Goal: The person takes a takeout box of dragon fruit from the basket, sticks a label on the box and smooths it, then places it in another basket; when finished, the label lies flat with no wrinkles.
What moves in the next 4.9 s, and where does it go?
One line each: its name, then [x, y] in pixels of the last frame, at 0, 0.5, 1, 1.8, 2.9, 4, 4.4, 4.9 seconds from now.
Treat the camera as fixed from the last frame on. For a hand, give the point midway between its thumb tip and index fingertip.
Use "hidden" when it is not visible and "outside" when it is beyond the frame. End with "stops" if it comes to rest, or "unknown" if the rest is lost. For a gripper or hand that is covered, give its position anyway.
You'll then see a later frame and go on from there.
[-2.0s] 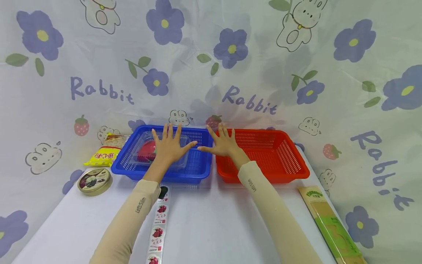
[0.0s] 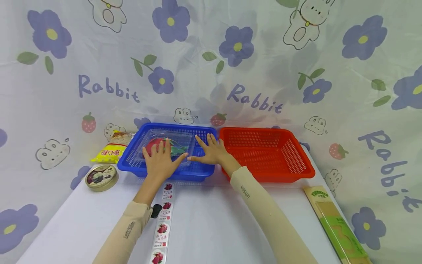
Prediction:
left hand: [171, 147] [164, 152] [155, 157] [137, 162] [132, 166] stops
right hand: [188, 147] [185, 149] [182, 150] [184, 149] [182, 149] stops

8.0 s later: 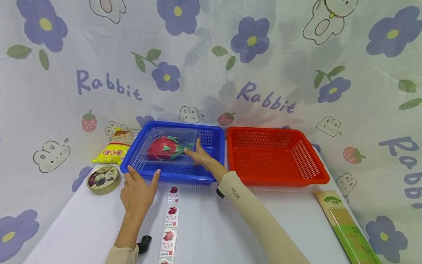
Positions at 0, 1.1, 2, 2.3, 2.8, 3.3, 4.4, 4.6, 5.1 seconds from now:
clear plastic takeout box of dragon fruit: [168, 146] [168, 146] [169, 146] [170, 146] [171, 146] [172, 144] [176, 143] [177, 144] [180, 147]
right hand: [187, 144] [187, 144] [189, 144] [190, 144] [191, 144] [193, 142] [202, 141] [203, 142] [207, 146]

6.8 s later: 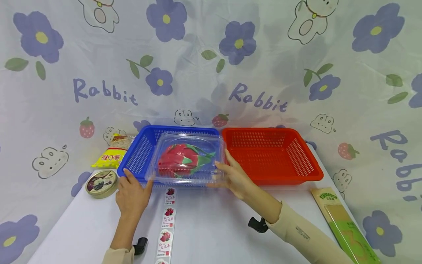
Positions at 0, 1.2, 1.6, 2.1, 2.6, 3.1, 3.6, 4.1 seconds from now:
clear plastic takeout box of dragon fruit: [187, 159] [194, 171] [199, 178] [202, 183] [206, 189] [206, 195] [206, 195] [205, 201]
left hand: [131, 175] [132, 173] [132, 173] [132, 173] [133, 173] [147, 176] [165, 184] [168, 189]
right hand: [216, 155] [225, 167] [229, 172] [234, 178] [240, 184] [240, 189] [239, 190] [238, 195]

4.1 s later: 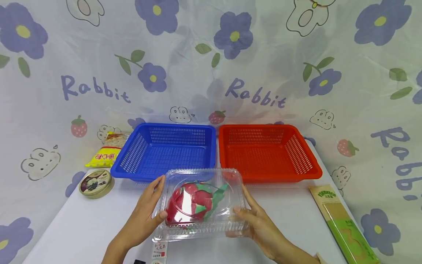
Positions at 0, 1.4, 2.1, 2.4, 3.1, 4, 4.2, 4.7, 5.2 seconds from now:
clear plastic takeout box of dragon fruit: [200, 203] [205, 217] stops
left hand: [161, 192] [171, 214] [174, 221] [174, 223] [174, 221] [174, 222] [175, 222] [176, 225] [170, 219]
right hand: [234, 196] [236, 211] stops

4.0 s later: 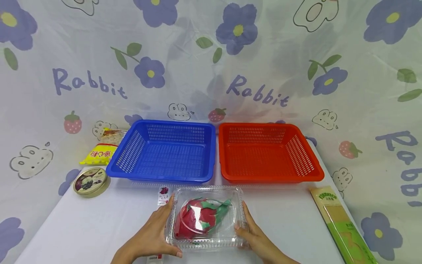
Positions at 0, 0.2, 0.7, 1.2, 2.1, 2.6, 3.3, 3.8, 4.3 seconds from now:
strip of dragon fruit label stickers: [162, 197] [162, 197] [162, 197] [162, 197] [162, 197] [162, 197] [158, 230] stops
left hand: [172, 225] [173, 226] [174, 228] [168, 222] [152, 211] [154, 213] [154, 213] [155, 211] [155, 208]

